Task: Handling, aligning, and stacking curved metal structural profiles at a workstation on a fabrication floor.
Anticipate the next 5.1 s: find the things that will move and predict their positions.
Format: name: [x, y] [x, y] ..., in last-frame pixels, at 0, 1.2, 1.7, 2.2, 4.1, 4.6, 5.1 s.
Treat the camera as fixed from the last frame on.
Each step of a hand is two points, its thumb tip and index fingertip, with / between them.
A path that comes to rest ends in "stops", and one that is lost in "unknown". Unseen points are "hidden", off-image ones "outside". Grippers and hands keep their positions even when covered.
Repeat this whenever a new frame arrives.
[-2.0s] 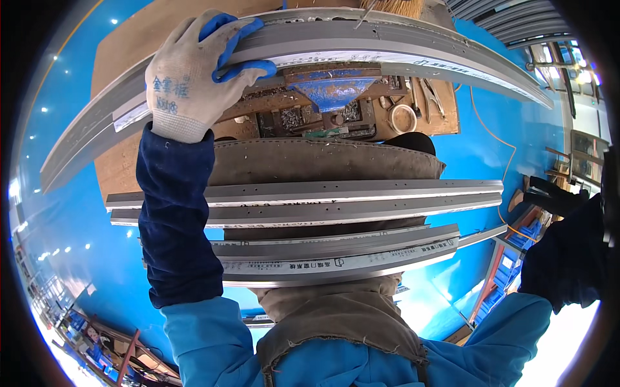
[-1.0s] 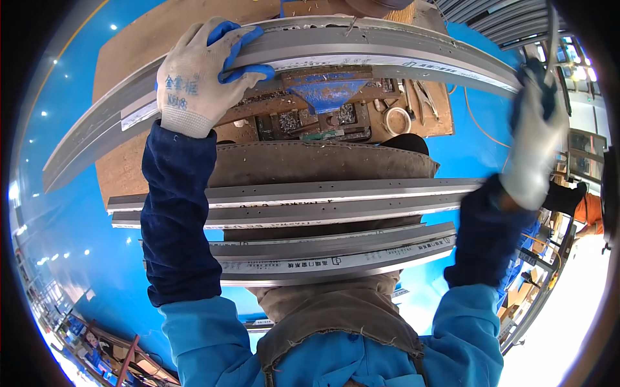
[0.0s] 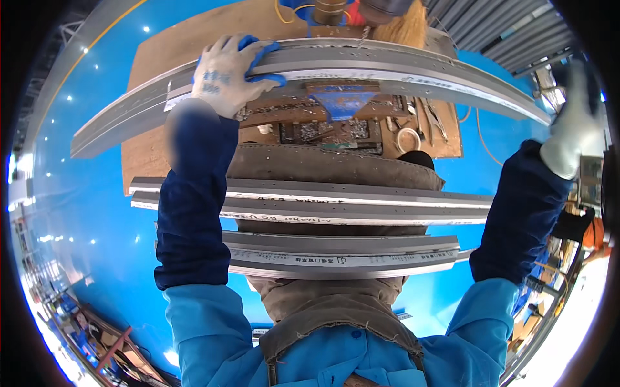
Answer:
left hand: [266, 79]/[262, 46] [263, 86]/[257, 52] [268, 86]/[253, 49] [260, 90]/[249, 52] [284, 92]/[266, 49] [277, 88]/[259, 51] [276, 88]/[266, 50]

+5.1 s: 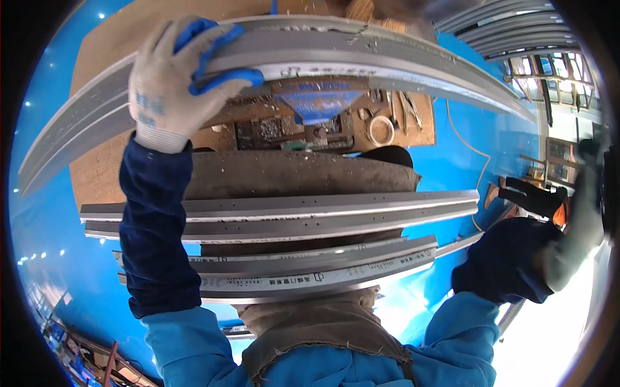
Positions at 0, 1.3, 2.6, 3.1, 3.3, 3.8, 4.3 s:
grey metal profile with printed film: [320, 56] [332, 58] [339, 176] [309, 203] [302, 205] [322, 202] [322, 202]
grey drilled metal profile: [286, 207] [286, 207] [286, 207] [316, 214] [312, 213] [325, 194] [325, 194]
grey drilled metal profile: [286, 229] [286, 229] [286, 229] [319, 225] [317, 227] hidden hidden
left hand: [239, 82]/[228, 28] [200, 100]/[184, 61] [148, 223]/[129, 196] [178, 231]/[165, 201] [177, 225]/[164, 196] [336, 261]/[344, 233] [333, 247]/[340, 225]
right hand: [587, 160]/[587, 152] [473, 111]/[484, 81] [472, 196]/[488, 179] [340, 224]/[346, 198] [338, 226]/[346, 204] [370, 270]/[389, 247] [380, 247]/[384, 236]

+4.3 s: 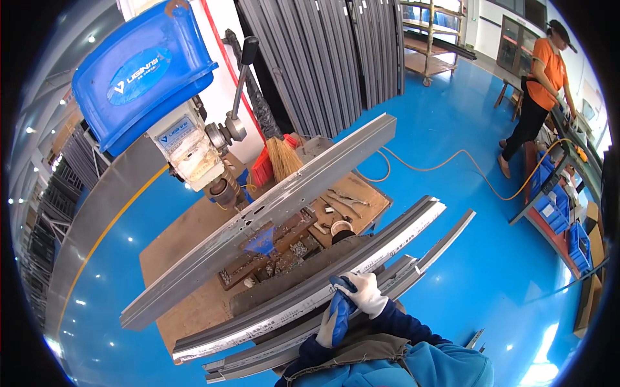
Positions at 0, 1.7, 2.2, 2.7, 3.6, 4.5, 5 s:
right hand: [340, 286]/[342, 280] [384, 239]/[384, 233] [407, 256]/[406, 249] [407, 247]/[406, 239] [439, 218]/[429, 224] [368, 280]/[365, 259] [352, 294]/[345, 282]

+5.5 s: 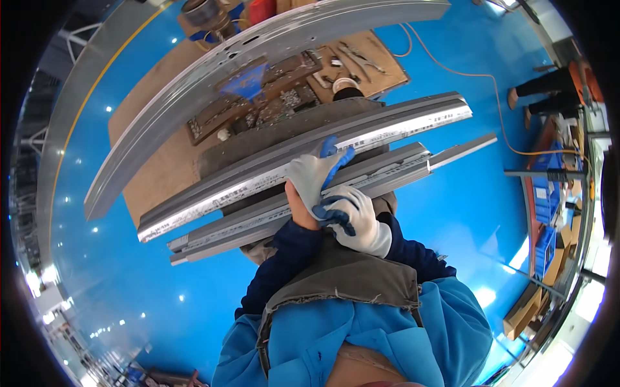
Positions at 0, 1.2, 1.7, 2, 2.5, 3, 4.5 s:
long narrow grey metal profile: [383, 186] [383, 186] [373, 195] [392, 193] [407, 165] [414, 120] [554, 133]
short grey metal profile: [281, 205] [344, 179] [353, 176] [380, 169] [488, 236] stops
thin strip of protective film: hidden hidden hidden hidden hidden [536, 87] [519, 66]
left hand: [320, 158]/[315, 152] [332, 219]/[328, 190] [328, 191]/[324, 164] [342, 196]/[340, 165] [296, 216]/[297, 186] [255, 198]/[252, 170] [369, 216]/[374, 161]
right hand: [322, 227]/[319, 212] [462, 163]/[469, 158] [459, 149]/[453, 154] [481, 145]/[471, 151] [497, 115]/[480, 101] [520, 110]/[504, 85] unknown

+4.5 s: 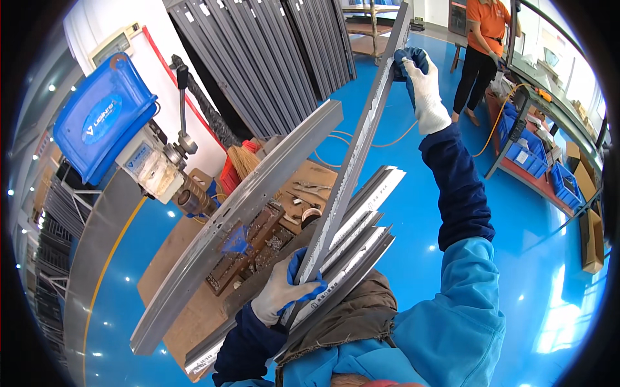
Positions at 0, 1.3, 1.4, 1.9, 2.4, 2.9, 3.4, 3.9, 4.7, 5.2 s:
long narrow grey metal profile: [354, 164] [344, 153] [335, 153] [351, 187] [347, 192] [314, 230] [326, 239] [326, 248] stops
thin strip of protective film: [373, 121] [299, 200] [289, 210] [293, 255] [295, 274] outside [275, 282] [283, 287] [306, 286] [311, 281]
left hand: [321, 287]/[314, 256] [318, 187]/[329, 194] [308, 183]/[324, 192] [300, 192]/[340, 195] [244, 209]/[262, 220] [153, 377]/[158, 375] [284, 283]/[276, 263] [293, 279]/[289, 266] [298, 278]/[294, 278] [294, 282]/[293, 275]
right hand: [401, 61]/[399, 56] [336, 289]/[323, 288] [359, 256]/[350, 253] [362, 135]/[351, 118] [364, 151]/[350, 142] [400, 169]/[393, 159] [372, 172]/[362, 164] [363, 173]/[358, 168] [359, 182]/[352, 176] [359, 186]/[351, 180]

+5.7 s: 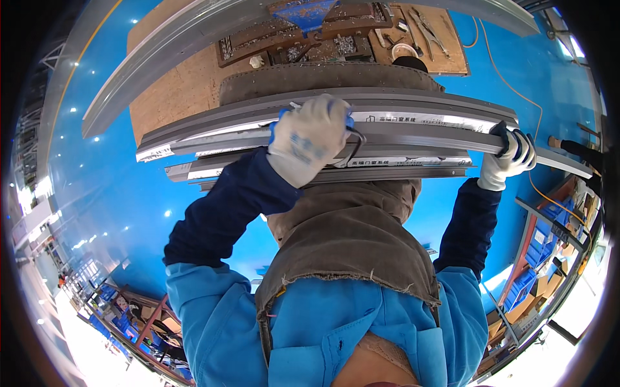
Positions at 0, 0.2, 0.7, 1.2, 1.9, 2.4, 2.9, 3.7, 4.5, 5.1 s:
long narrow grey metal profile: [397, 134] [392, 146] [372, 131] [332, 142] [335, 146] [330, 146] [315, 173] stops
thin strip of protective film: [356, 140] [343, 140] [302, 97] [116, 170] [103, 196] [118, 167] [240, 144] [278, 125] [295, 108] [256, 126]
left hand: [339, 124]/[337, 107] [335, 138]/[329, 121] [285, 101]/[290, 92] [75, 175]/[73, 176] [46, 220]/[46, 213] [45, 170]/[45, 155] [152, 112]/[153, 94] [228, 98]/[224, 79] [277, 132]/[278, 112] [229, 118]/[193, 103]
right hand: [498, 126]/[504, 130] [498, 128]/[504, 132] [493, 132]/[501, 129] [465, 146]/[468, 131] [508, 160]/[512, 149] [452, 152]/[450, 126] [388, 189]/[384, 163] [293, 153]/[282, 125] [318, 107]/[312, 87] [301, 130]/[290, 112]

